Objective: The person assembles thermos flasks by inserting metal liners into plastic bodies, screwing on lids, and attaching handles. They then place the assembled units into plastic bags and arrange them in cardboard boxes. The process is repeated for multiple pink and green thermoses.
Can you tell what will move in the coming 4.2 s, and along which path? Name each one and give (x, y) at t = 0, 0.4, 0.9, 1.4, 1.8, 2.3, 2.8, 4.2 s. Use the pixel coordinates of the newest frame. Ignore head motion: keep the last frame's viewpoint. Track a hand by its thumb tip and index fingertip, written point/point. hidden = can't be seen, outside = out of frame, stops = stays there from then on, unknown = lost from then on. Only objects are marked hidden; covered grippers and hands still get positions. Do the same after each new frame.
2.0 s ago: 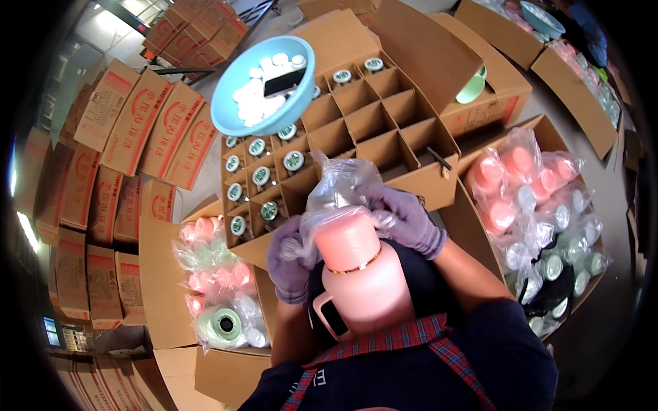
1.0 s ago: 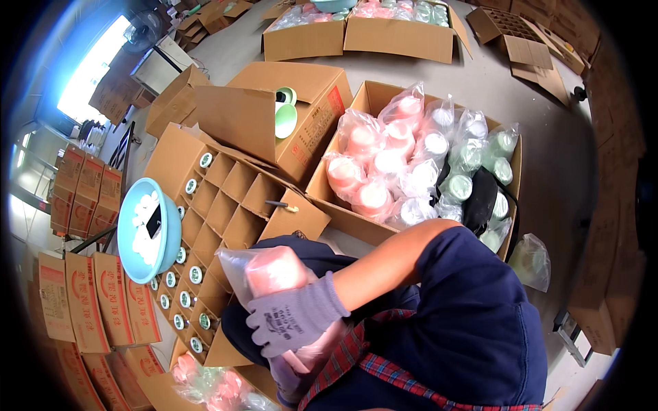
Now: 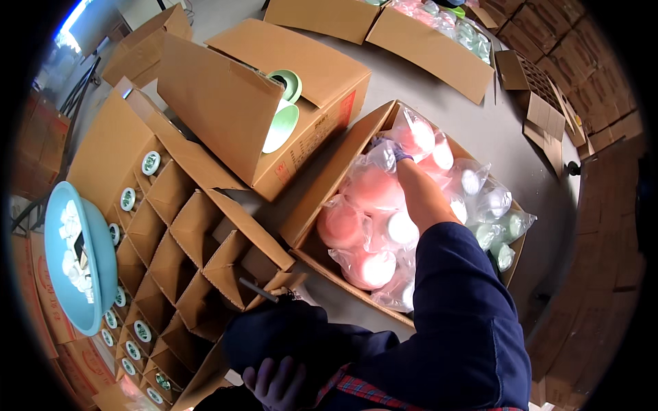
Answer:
pink thermos with handle: (411, 139) (409, 139) (400, 129) stops
bagged pink thermos: (342, 222) (342, 222) (330, 222) (354, 202) stops
bagged green thermos: (493, 333) (493, 333) (493, 333) (493, 333) (493, 333) (493, 333) (493, 333) (493, 253)
left hand: (309, 379)/(303, 367) (305, 375)/(293, 365) (307, 381)/(291, 369) (299, 381)/(295, 373) (292, 381)/(284, 371) (235, 367)/(212, 354) (229, 353)/(218, 337) (242, 382)/(235, 371)
right hand: (369, 151)/(367, 150) (384, 156)/(378, 151) (316, 238)/(311, 228) (329, 231)/(328, 222) (294, 352)/(282, 321) outside/(248, 410) (519, 299)/(528, 293) (524, 211)/(523, 183)

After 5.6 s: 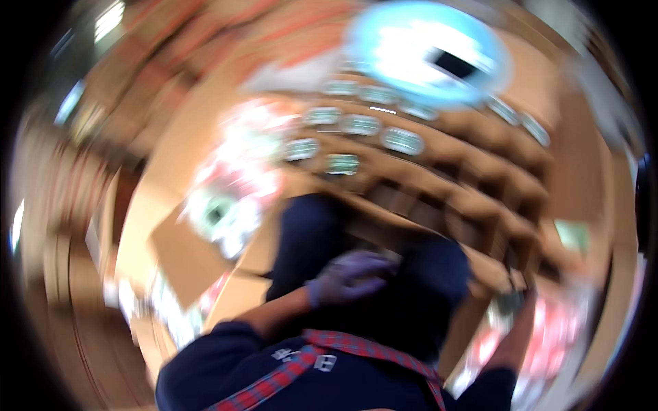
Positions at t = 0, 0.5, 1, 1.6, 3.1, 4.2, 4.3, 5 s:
bagged green thermos: (506, 307) hidden hidden hidden hidden (511, 330) stops
pink thermos body with handle: hidden (314, 118) (314, 118) (314, 118) (321, 123) (359, 310) (373, 300) (368, 290)
pink base with black center: hidden hidden hidden hidden hidden (385, 266) (401, 265) (397, 245)
left hand: (391, 292)/(405, 275) (299, 242)/(286, 223) (294, 234)/(294, 227) (288, 245)/(285, 243) (320, 116)/(315, 112) (361, 250)/(389, 225) (337, 210)/(369, 194) (359, 215)/(420, 195)
right hand: (533, 302)/(540, 298) (548, 314)/(558, 313) (512, 329)/(518, 326) (447, 318)/(448, 319) (451, 321)/(446, 324) (355, 285)/(386, 241) (456, 295)/(488, 260) (415, 267)/(420, 223)

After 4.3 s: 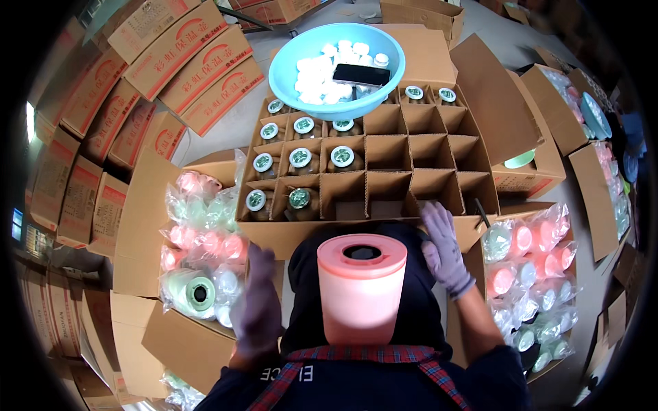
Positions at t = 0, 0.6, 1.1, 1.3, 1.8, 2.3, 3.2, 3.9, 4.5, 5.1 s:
pink thermos body with handle: (361, 295) (351, 290) (361, 277) stops
pink base with black center: (362, 254) (347, 240) (318, 172) (320, 172) (279, 151) (263, 145) stops
shiny silver thermos liner: (300, 201) (300, 201) (300, 201) (300, 201) (300, 201) (300, 201) (300, 201) (300, 201) (306, 198) (293, 158)
white seal ring: hidden hidden hidden hidden hidden hidden (299, 209) (297, 198) (309, 198) (254, 156)
left hand: (282, 243)/(299, 216) (301, 234)/(340, 191) (312, 174)/(304, 149) (313, 188)/(304, 151) (268, 158)/(265, 138) (285, 213)/(288, 202) (289, 209)/(288, 202) (294, 195)/(279, 193) (309, 212)/(305, 188) (274, 163)/(261, 123)
right hand: (424, 244)/(430, 202) (374, 246)/(354, 211) (329, 198)/(325, 150) (329, 195)/(321, 152) (334, 183)/(339, 169) (311, 207)/(296, 185) (314, 197)/(309, 186) (299, 191)/(301, 186) (315, 194)/(316, 190) (360, 175)/(349, 153)

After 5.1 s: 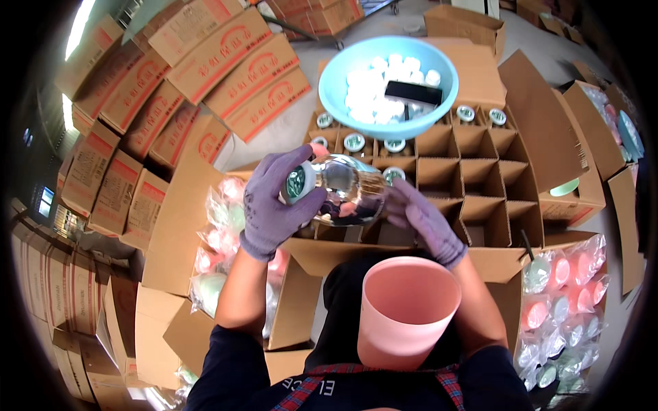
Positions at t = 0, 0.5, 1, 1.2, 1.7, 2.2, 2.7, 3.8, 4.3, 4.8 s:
pink thermos body with handle: (406, 312) (406, 312) (435, 349) (436, 356) (481, 357) (459, 343) (472, 325) (498, 347) (493, 339) (487, 329)
shiny silver thermos liner: (341, 189) (469, 245) (505, 326) hidden hidden hidden hidden (490, 370) (473, 383) (467, 381)
white seal ring: (298, 183) (375, 232) hidden hidden hidden hidden hidden hidden hidden hidden
pink cup lid: hidden hidden (369, 376) (359, 371) (443, 364) (401, 345) (370, 348) hidden hidden (392, 372)
left hand: (321, 192)/(307, 150) (384, 259)/(373, 180) (368, 377)/(370, 311) (338, 402)/(348, 330) (442, 385)/(449, 316) (407, 364)/(384, 299) (362, 371)/(373, 288) outside/(525, 366) (470, 409)/(510, 367) (466, 407)/(499, 365)
right hand: (409, 208)/(396, 181) (475, 221)/(465, 179) (483, 326)/(493, 274) (488, 339)/(486, 320) (471, 362)/(502, 326) (504, 349)/(482, 325) (503, 351)/(499, 320) (514, 301)/(491, 283) (516, 289)/(495, 272) (523, 280)/(503, 264)

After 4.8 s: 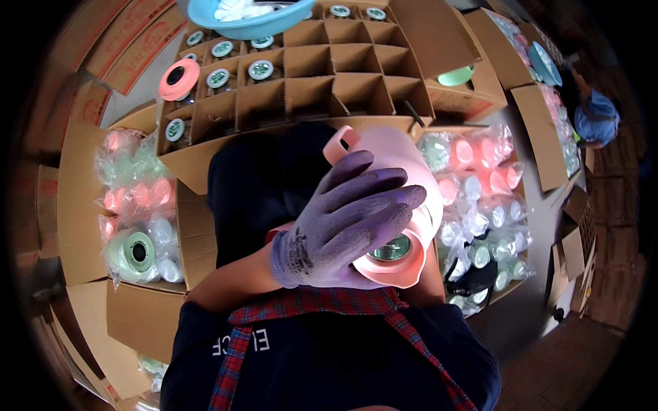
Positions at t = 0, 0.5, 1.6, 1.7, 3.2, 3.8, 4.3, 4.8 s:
pink thermos body with handle: (396, 195) (389, 196) (379, 180) (379, 181) (381, 189) (280, 205) (282, 184) (282, 200)
pink base with black center: (179, 79) (179, 79) (179, 79) (179, 79) (179, 79) (196, 72) (252, 68) (276, 149)
shiny silver thermos liner: (390, 247) (365, 219) hidden hidden hidden hidden (280, 163) hidden
pink cup lid: (278, 234) (278, 234) (278, 234) (278, 234) (302, 213) hidden hidden hidden
left hand: (400, 275)/(417, 201) (258, 11)/(250, 4) (317, 175)/(310, 157) (319, 176)/(309, 160) (298, 236)/(279, 146) (184, 79)/(163, 93) (233, 80)/(228, 51) (236, 186)/(268, 143)
right hand: (427, 159)/(402, 145) (412, 199)/(410, 188) (406, 201)/(409, 190) (402, 202)/(408, 191) (432, 198)/(429, 187) (261, 218)/(280, 187) (265, 102)/(254, 47) (315, 154)/(300, 126)

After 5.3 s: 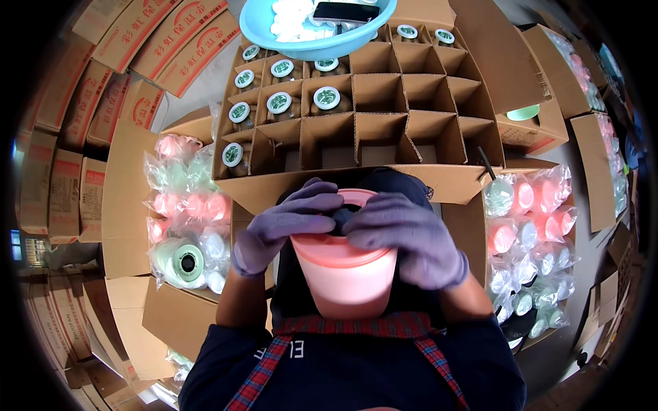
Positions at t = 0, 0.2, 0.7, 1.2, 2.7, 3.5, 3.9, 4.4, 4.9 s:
pink thermos body with handle: (347, 275) (347, 271) (347, 277) (344, 272) (379, 301) (365, 324) (374, 314) (339, 249) (356, 245)
pink base with black center: (344, 226) (344, 217) (344, 226) (341, 225) (412, 307) (403, 338) (414, 325) (326, 204) hidden
pink cup lid: hidden hidden hidden hidden hidden hidden hidden (358, 314) (433, 303)
small dark-handled tool: (485, 164) (485, 164) (485, 164) (485, 164) hidden (434, 348) (432, 317) (510, 169) (502, 203)
left hand: (271, 232)/(334, 213) (306, 184)/(310, 151) (302, 199)/(308, 161) (306, 196)/(322, 169) (349, 323)/(350, 286) (359, 300)/(386, 273) (356, 324)/(355, 296) (299, 281)/(289, 243) (346, 293)/(308, 282)
right hand: (387, 297)/(353, 253) (394, 285)/(379, 209) (364, 328)/(356, 241) (371, 366)/(349, 253) (466, 165)/(481, 164) (429, 364)/(415, 356) (419, 312)/(430, 298) (518, 149)/(524, 132) (441, 327)/(472, 242)

